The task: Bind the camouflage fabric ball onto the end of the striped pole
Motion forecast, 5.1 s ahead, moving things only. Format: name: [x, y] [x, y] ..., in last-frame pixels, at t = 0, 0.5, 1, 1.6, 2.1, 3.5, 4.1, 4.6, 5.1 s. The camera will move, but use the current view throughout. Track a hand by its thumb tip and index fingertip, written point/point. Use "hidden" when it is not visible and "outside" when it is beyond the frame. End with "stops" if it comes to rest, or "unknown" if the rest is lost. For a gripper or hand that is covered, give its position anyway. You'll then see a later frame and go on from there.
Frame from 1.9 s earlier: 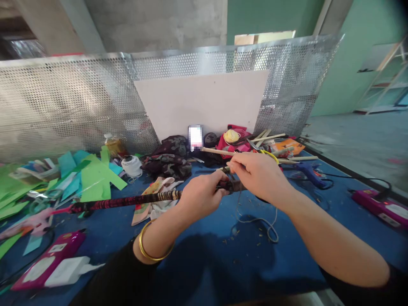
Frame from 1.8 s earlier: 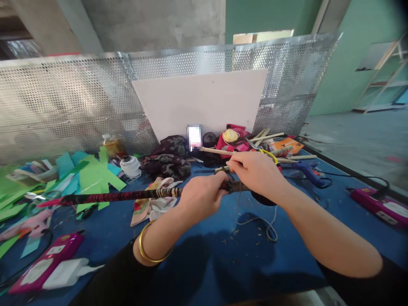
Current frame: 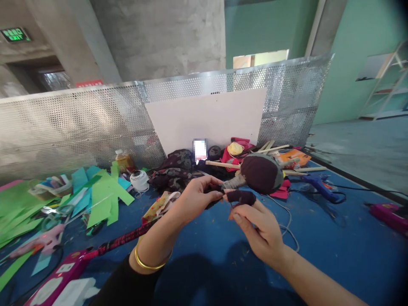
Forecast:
striped pole with camouflage fabric ball: [182, 208] [184, 214] [183, 213] [175, 209] [174, 208] [197, 207] [189, 213] [193, 216] [184, 218]
grey binding string: [284, 221] [287, 231] [289, 228] [278, 231] [284, 234] hidden [242, 228] [240, 232] [252, 232]
left hand: [223, 194]/[225, 188] [226, 195]/[227, 183] [225, 198]/[228, 193] [227, 204]/[229, 197] [228, 207]/[231, 202] [231, 204]/[232, 196] [230, 201]/[230, 194] [235, 207]/[237, 196] [233, 210]/[237, 203]
right hand: [237, 215]/[232, 222] [230, 223]/[230, 236] [235, 208]/[237, 223] [232, 177]/[235, 189] [235, 175]/[235, 183] unknown

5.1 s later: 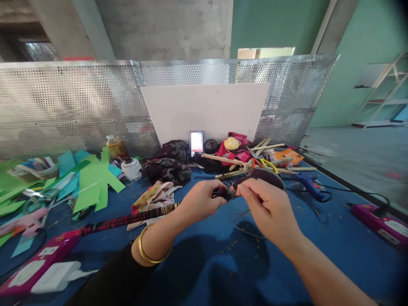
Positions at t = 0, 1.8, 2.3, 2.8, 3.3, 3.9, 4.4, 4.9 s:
striped pole with camouflage fabric ball: [175, 207] [187, 198] [174, 201] [177, 204] [168, 202] [160, 198] [161, 193] [178, 197]
grey binding string: [242, 224] hidden [228, 212] [225, 198] [235, 212] [239, 208] [236, 173] [243, 203]
left hand: [225, 202]/[229, 196] [222, 199]/[225, 188] [217, 192]/[221, 184] [219, 191]/[220, 182] [217, 194]/[221, 184] [218, 197]/[224, 188] [215, 193]/[222, 184] [216, 196]/[219, 184]

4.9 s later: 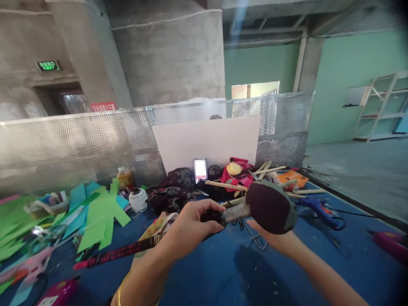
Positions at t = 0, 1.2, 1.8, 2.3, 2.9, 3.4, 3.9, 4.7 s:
striped pole with camouflage fabric ball: [188, 229] [184, 236] [177, 234] [173, 233] [174, 227] [167, 219] [196, 231] [183, 239]
grey binding string: [252, 235] [237, 225] [238, 224] [256, 249] [261, 249] [250, 208] [247, 230] [221, 243]
left hand: [224, 227]/[226, 215] [227, 223]/[229, 214] [225, 221]/[224, 214] [225, 226]/[226, 218] [229, 232]/[236, 219] [219, 221]/[225, 211] [228, 226]/[228, 214] [227, 223]/[230, 212]
right hand: [248, 219]/[251, 209] [231, 243]/[239, 263] [244, 245]/[240, 253] [237, 206]/[243, 223] [237, 198]/[240, 206] [270, 207]/[275, 217] [253, 211]/[254, 209] [237, 237]/[235, 253]

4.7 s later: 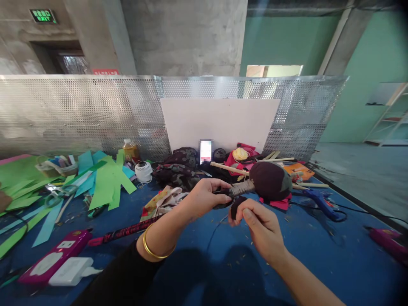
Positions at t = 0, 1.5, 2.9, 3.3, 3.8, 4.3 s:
striped pole with camouflage fabric ball: [188, 209] [178, 197] [201, 200] [189, 202] [191, 208] [198, 209]
grey binding string: [226, 217] [240, 211] [253, 225] [239, 203] [239, 204] [258, 214]
left hand: [233, 200]/[236, 191] [234, 207]/[238, 205] [234, 205]/[236, 196] [231, 198]/[230, 189] [235, 201]/[236, 193] [243, 210]/[244, 200]
right hand: [244, 213]/[239, 227] [242, 181]/[244, 188] [251, 212]/[250, 197] [241, 213]/[237, 221] [240, 218]/[242, 233] [259, 198]/[259, 218]

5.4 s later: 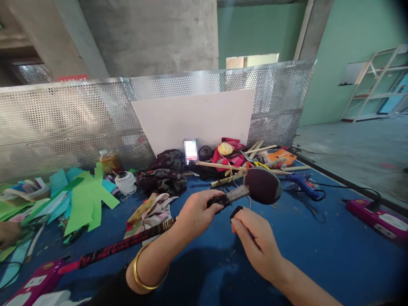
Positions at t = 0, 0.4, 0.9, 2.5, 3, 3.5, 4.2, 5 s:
striped pole with camouflage fabric ball: [172, 223] [174, 221] [175, 220] [176, 205] [163, 201] [166, 202] [161, 205] [160, 201]
grey binding string: [242, 205] [235, 213] [249, 220] [227, 181] [195, 209] [199, 191] [207, 194] [226, 190]
left hand: [220, 207]/[227, 196] [223, 210]/[231, 199] [223, 214]/[231, 200] [198, 207]/[209, 195] [189, 190]/[196, 177] [196, 189]/[201, 179] [199, 193]/[206, 183] [204, 199]/[215, 190]
right hand: [236, 222]/[237, 239] [241, 192]/[242, 210] [229, 184]/[233, 199] [250, 163]/[251, 168] [201, 192]/[198, 193] [211, 199]/[212, 213] [214, 190]/[214, 202] [220, 171]/[221, 185]

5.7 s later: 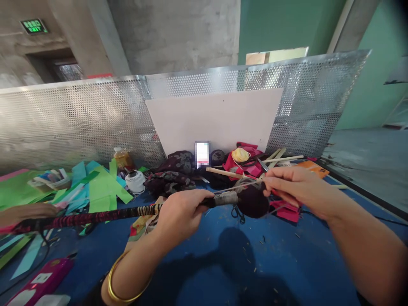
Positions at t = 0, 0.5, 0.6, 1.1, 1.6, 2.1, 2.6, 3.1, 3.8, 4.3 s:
striped pole with camouflage fabric ball: [152, 210] [183, 214] [183, 214] [173, 218] [178, 218] [170, 222] [165, 225] [163, 223] [154, 211] [152, 204]
grey binding string: [242, 187] [231, 224] [230, 223] [221, 234] [224, 211] [225, 221] [238, 219] [233, 205] [250, 193] hidden
left hand: [202, 207]/[212, 197] [209, 212]/[216, 200] [208, 211]/[215, 198] [206, 206]/[211, 194] [214, 208]/[219, 196] [213, 213]/[220, 202] [218, 221]/[225, 212] [220, 226]/[232, 218] [205, 207]/[216, 198] [200, 207]/[213, 198]
right hand: [262, 180]/[266, 193] [237, 201]/[230, 188] [226, 210]/[217, 192] [229, 219]/[224, 232] [221, 240]/[220, 250] [229, 211]/[230, 226] [234, 195]/[233, 206] [231, 194]/[227, 201] [262, 193]/[272, 204] unknown

